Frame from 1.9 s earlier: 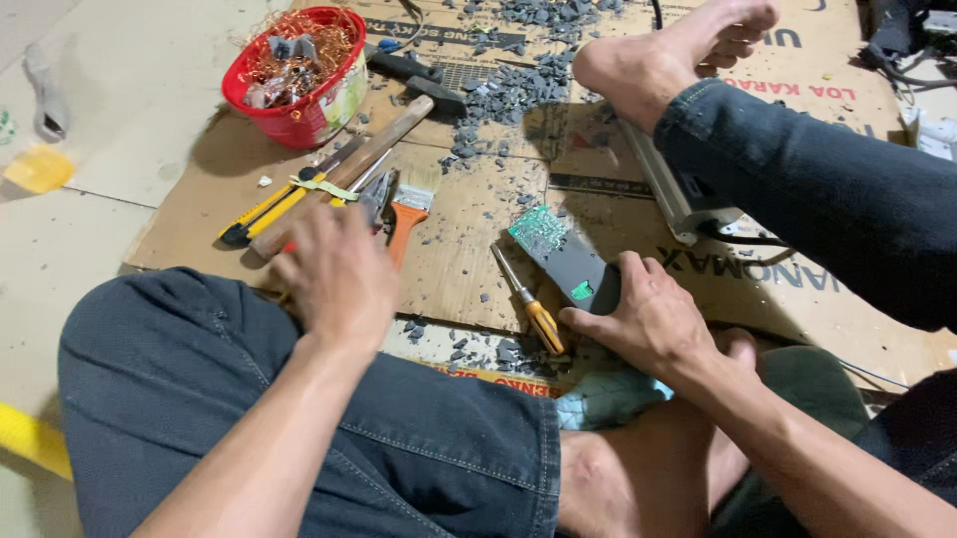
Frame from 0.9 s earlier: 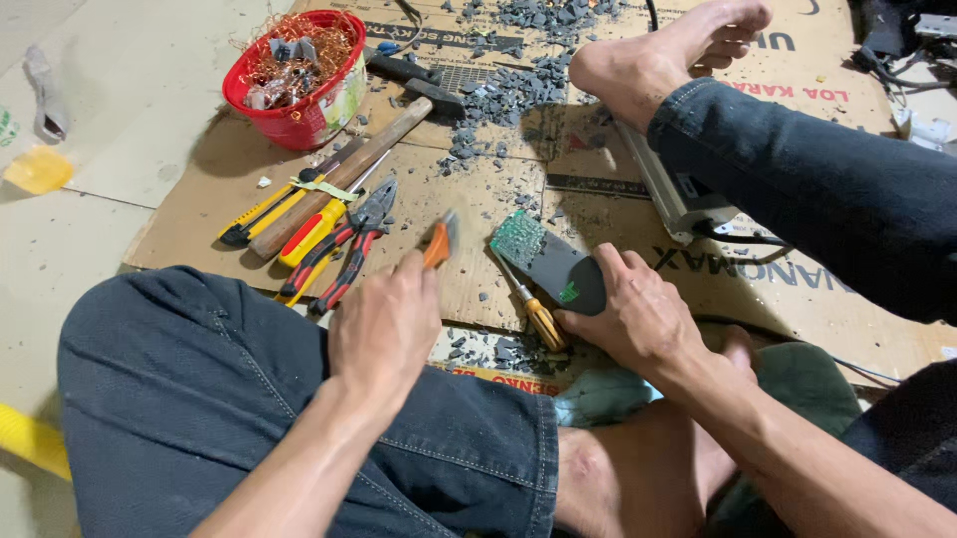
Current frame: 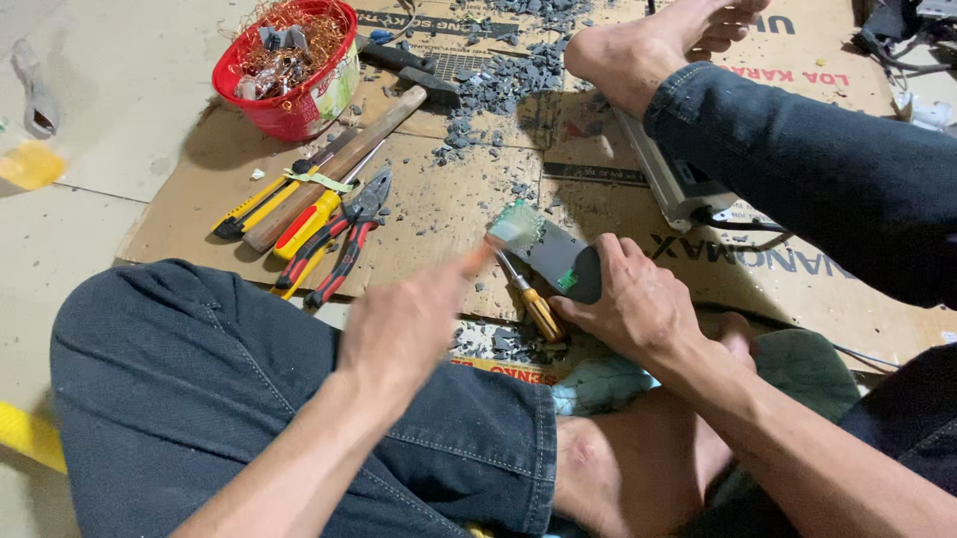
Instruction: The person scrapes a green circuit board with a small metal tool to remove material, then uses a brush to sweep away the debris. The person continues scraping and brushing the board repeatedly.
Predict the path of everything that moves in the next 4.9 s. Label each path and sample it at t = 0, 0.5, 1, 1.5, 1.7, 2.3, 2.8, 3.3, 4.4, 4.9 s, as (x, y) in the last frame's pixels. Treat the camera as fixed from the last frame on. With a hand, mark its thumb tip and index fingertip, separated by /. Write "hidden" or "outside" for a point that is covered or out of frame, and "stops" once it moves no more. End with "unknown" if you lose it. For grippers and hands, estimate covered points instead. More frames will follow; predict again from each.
green circuit board with dark gray coating: (544, 251) (548, 253) (548, 254) (549, 255) (537, 252) (585, 240) (586, 250) (591, 243) (659, 213) (658, 200)
orange-handled paintbrush: (481, 257) (452, 250) (463, 247) (475, 242) (432, 221) (407, 229) (506, 262) (513, 237) (538, 171) (477, 212)
left hand: (448, 272)/(461, 261) (442, 289)/(438, 279) (446, 279)/(439, 285) (454, 278)/(457, 266) (422, 259)/(425, 250) (414, 296)/(407, 271) (477, 278)/(479, 268) (484, 261)/(487, 261) (521, 175)/(514, 182) (453, 198)/(451, 205)
right hand: (557, 305)/(598, 264) (559, 307)/(595, 260) (558, 305)/(592, 259) (559, 308)/(589, 258) (554, 310)/(589, 256) (599, 210)/(581, 257) (595, 221)/(587, 266) (580, 212)/(587, 253) (671, 178)/(656, 223) (678, 159)/(654, 217)

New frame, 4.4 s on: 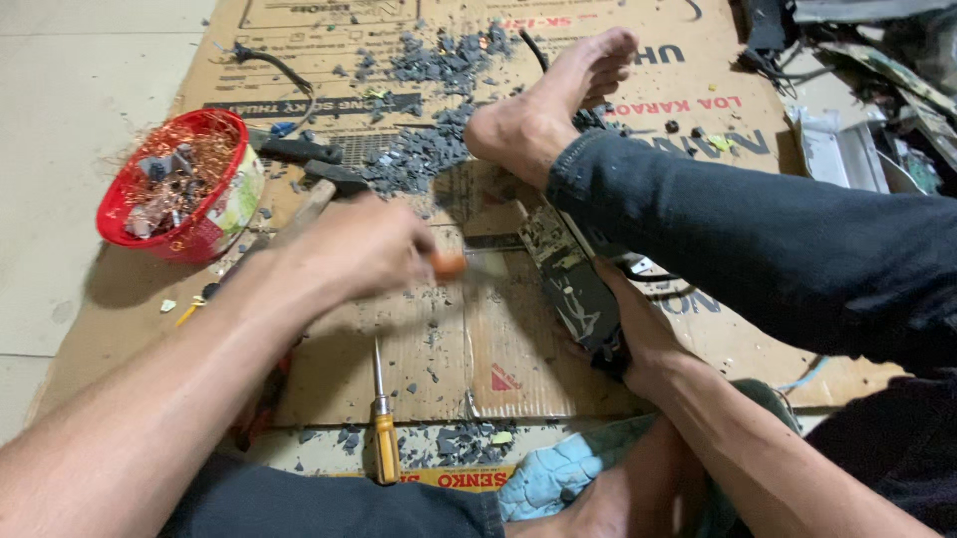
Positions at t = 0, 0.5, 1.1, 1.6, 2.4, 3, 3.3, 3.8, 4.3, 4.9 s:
green circuit board with dark gray coating: (574, 285) (567, 282) (571, 284) (575, 287) (570, 281) (567, 282) (568, 284) (570, 285) (570, 284) (483, 320)
orange-handled paintbrush: (449, 266) (393, 321) (375, 211) (383, 245) (281, 303) (301, 321) (350, 217) (365, 209) (359, 220) (361, 293)
small amber-handled screwdriver: (383, 417) (383, 417) (383, 417) (383, 417) (383, 417) (383, 417) (383, 417) (383, 417) (383, 417) (357, 390)
left hand: (427, 283)/(426, 284) (362, 321)/(364, 322) (355, 217)/(358, 219) (363, 253)/(368, 252) (247, 285)/(255, 303) (277, 307)/(269, 326) (323, 220)/(326, 201) (331, 228)/(346, 223) (337, 247)/(354, 234) (383, 428)/(360, 396)
right hand: (576, 257)/(577, 290) (573, 249)/(571, 291) (576, 255)/(570, 292) (576, 254)/(578, 290) (579, 253)/(571, 287) (579, 256)/(570, 290) (584, 257)/(573, 289) (584, 260)/(571, 291) (582, 258)/(576, 289) (473, 340)/(494, 310)

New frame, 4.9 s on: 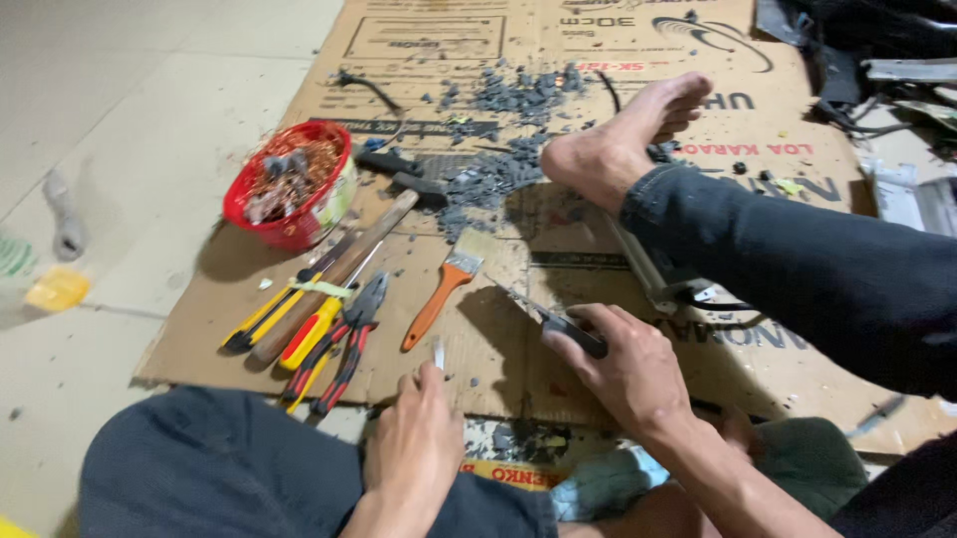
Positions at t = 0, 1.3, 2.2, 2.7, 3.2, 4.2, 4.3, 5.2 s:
green circuit board with dark gray coating: (559, 323) (516, 326) (528, 335) stops
small amber-handled screwdriver: (437, 374) (517, 369) stops
red and black pliers: (347, 333) (381, 339) (389, 330) stops
yellow-handled metal scraper: (309, 375) (333, 315) (345, 309) (408, 384) (407, 386) (408, 363) (405, 355) (456, 357)
left hand: (454, 414)/(434, 382) (369, 351)/(360, 339) (377, 324)/(349, 306) (464, 350)/(460, 361) (459, 365)/(460, 359) (474, 341)/(479, 348) (475, 345)/(480, 347) (496, 344)/(485, 367)
right hand: (550, 339)/(569, 316) (540, 364)/(551, 312) (538, 370)/(565, 325) (524, 363)/(549, 317) (516, 360)/(549, 321) stops

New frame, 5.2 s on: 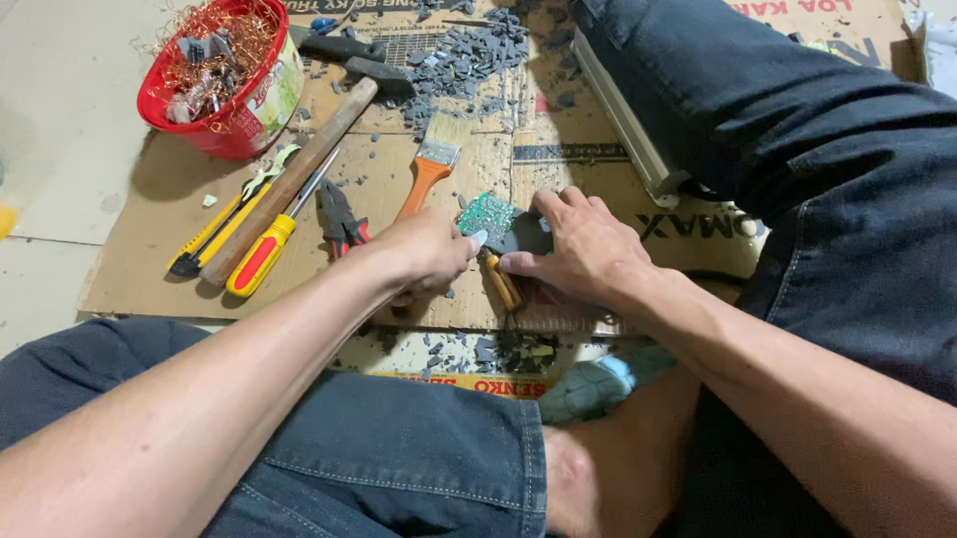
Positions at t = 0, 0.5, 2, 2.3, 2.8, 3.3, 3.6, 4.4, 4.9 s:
green circuit board with dark gray coating: (508, 232) (509, 228) (510, 230) (513, 231) (505, 231) (511, 232) (509, 231) (498, 242) (496, 248)
yellow-handled metal scraper: (431, 269) (413, 286) hidden hidden (437, 306) (400, 294) (405, 312) (383, 321) (372, 318)
left hand: (474, 251)/(463, 278) (463, 254)/(466, 269) (469, 265)/(469, 266) (475, 253)/(480, 254) (476, 252)/(481, 285) (463, 263)/(470, 269) (474, 269)/(476, 272) (450, 287)/(453, 285) (456, 283)/(449, 298)
right hand: (495, 262)/(538, 222) (495, 263)/(536, 218) (501, 267)/(534, 221) (503, 266)/(532, 222) (498, 270)/(532, 222) (502, 270)/(535, 225) (501, 269)/(533, 226) (495, 278)/(522, 229) (493, 283)/(516, 233)

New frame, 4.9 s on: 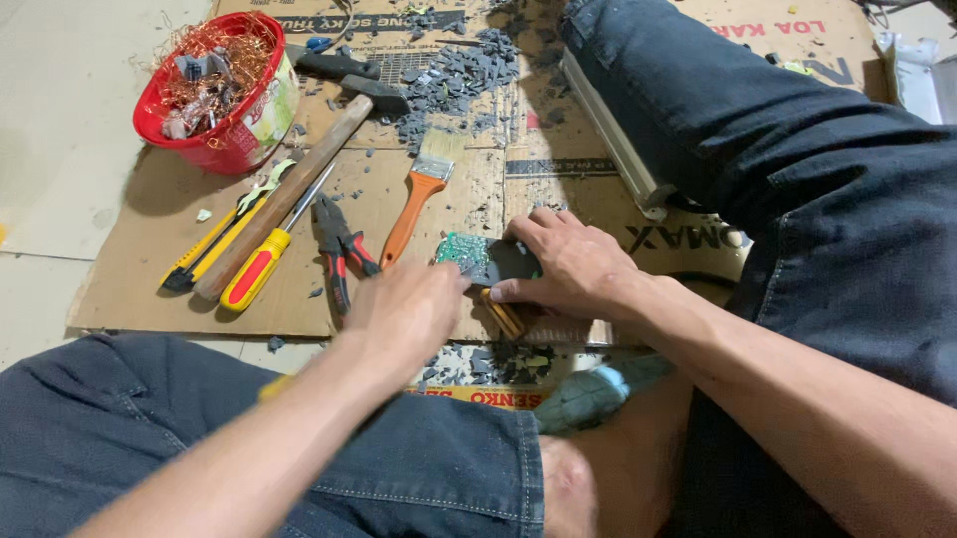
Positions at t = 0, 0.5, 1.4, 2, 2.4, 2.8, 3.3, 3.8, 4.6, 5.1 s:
yellow-handled metal scraper: (368, 329) (362, 327) (430, 309) (434, 308) (416, 313) (377, 336) (394, 321) (384, 319) (411, 311) (416, 314)
left hand: (452, 294)/(445, 309) (433, 287)/(443, 294) (475, 284)/(455, 303) (483, 279)/(474, 298) (479, 287)/(463, 308) (459, 296)/(453, 314) (459, 304)/(446, 323) (444, 299)/(427, 317) (460, 294)/(456, 308) (482, 284)/(466, 308)
right hand: (488, 294)/(510, 245) (490, 295)/(512, 245) (491, 295)/(509, 244) (488, 289)/(511, 241) (487, 291)/(514, 242) (484, 288)/(514, 243) (483, 293)/(512, 246) (484, 295)/(514, 248) (504, 285)/(544, 249) (518, 299)/(557, 264)

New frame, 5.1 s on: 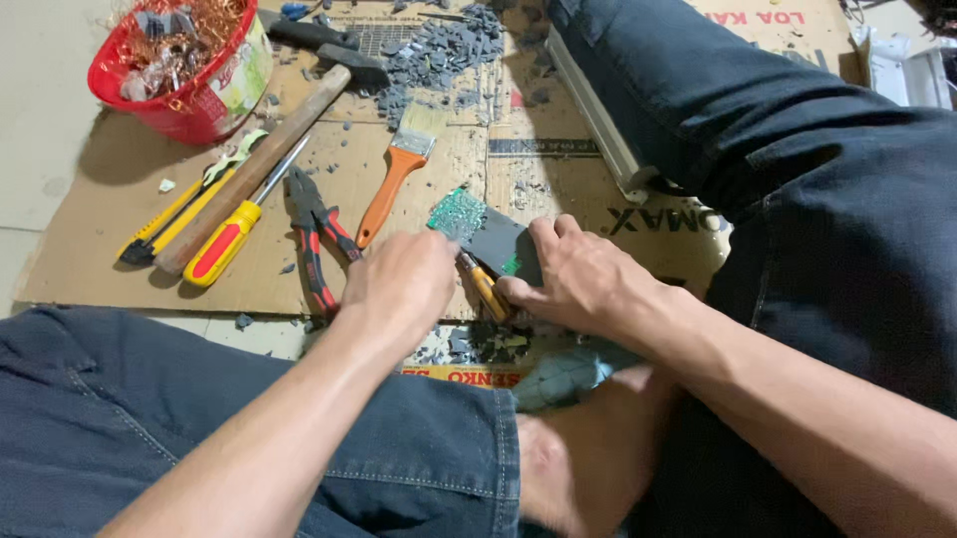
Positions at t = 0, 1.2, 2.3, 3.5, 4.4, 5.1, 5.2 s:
yellow-handled metal scraper: (392, 293) (366, 314) (403, 269) (387, 283) (337, 301) stops
left hand: (460, 261)/(444, 288) (463, 268)/(449, 292) (449, 244)/(449, 272) (456, 262)/(446, 285) (410, 260)/(418, 279) (428, 277)/(431, 293) (426, 268)/(426, 287)

